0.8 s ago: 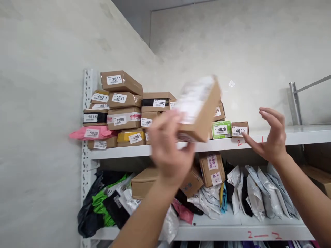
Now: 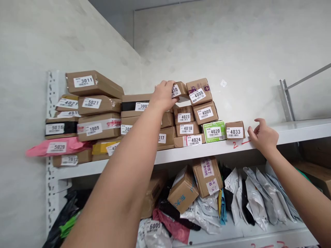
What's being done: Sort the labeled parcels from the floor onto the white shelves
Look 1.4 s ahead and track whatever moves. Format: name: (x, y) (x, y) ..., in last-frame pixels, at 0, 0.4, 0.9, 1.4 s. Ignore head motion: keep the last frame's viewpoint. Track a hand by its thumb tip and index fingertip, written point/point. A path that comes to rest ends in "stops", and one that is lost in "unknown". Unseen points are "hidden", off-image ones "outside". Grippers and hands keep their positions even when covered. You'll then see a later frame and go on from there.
small cardboard box labeled 4030: (178, 91) (181, 99) (183, 101) hidden
left hand: (176, 99)/(175, 83) (180, 103)/(182, 91) (184, 103)/(179, 92) (194, 91)/(183, 76)
right hand: (250, 127)/(254, 122) (250, 128)/(253, 123) (245, 130)/(247, 125) (236, 137)/(233, 125)

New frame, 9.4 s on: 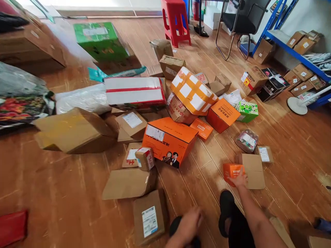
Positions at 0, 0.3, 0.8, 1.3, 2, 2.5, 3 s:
small orange box: (233, 174) (216, 182) (180, 189) (185, 180) (188, 185) (185, 191) (185, 210)
small orange box: (202, 128) (202, 128) (202, 128) (198, 130) (216, 163) (216, 163) (219, 163)
left hand: (199, 206)/(203, 205) (196, 173)/(201, 170) (186, 201)/(191, 181) (181, 191)/(193, 182) (184, 202)/(193, 181) (179, 193)/(191, 187) (183, 214)/(192, 195)
right hand: (228, 178)/(242, 169) (231, 177)/(236, 165) (200, 183)/(199, 171) (200, 139)/(205, 125) (223, 163)/(221, 163) (210, 163)/(221, 150) (216, 166)/(221, 150)

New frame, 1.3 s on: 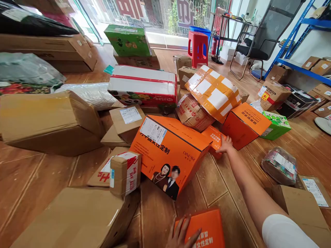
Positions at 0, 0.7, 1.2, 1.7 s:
small orange box: (202, 231) outside outside outside
small orange box: (214, 140) (240, 194) (240, 194) (246, 196)
left hand: outside/(200, 229) outside/(201, 227) outside/(197, 242) outside
right hand: (215, 153)/(222, 134) (252, 196)/(248, 195) (231, 193)/(247, 172) (240, 201)/(247, 172)

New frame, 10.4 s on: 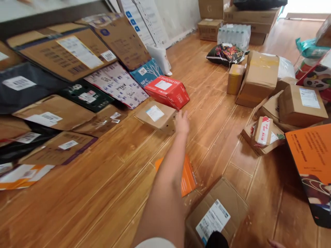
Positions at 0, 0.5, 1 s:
flat brown box with white and blue shipping label: (217, 216) (221, 217) (238, 205)
left hand: (188, 123)/(189, 115) (200, 223)/(194, 206) (216, 189)/(214, 177)

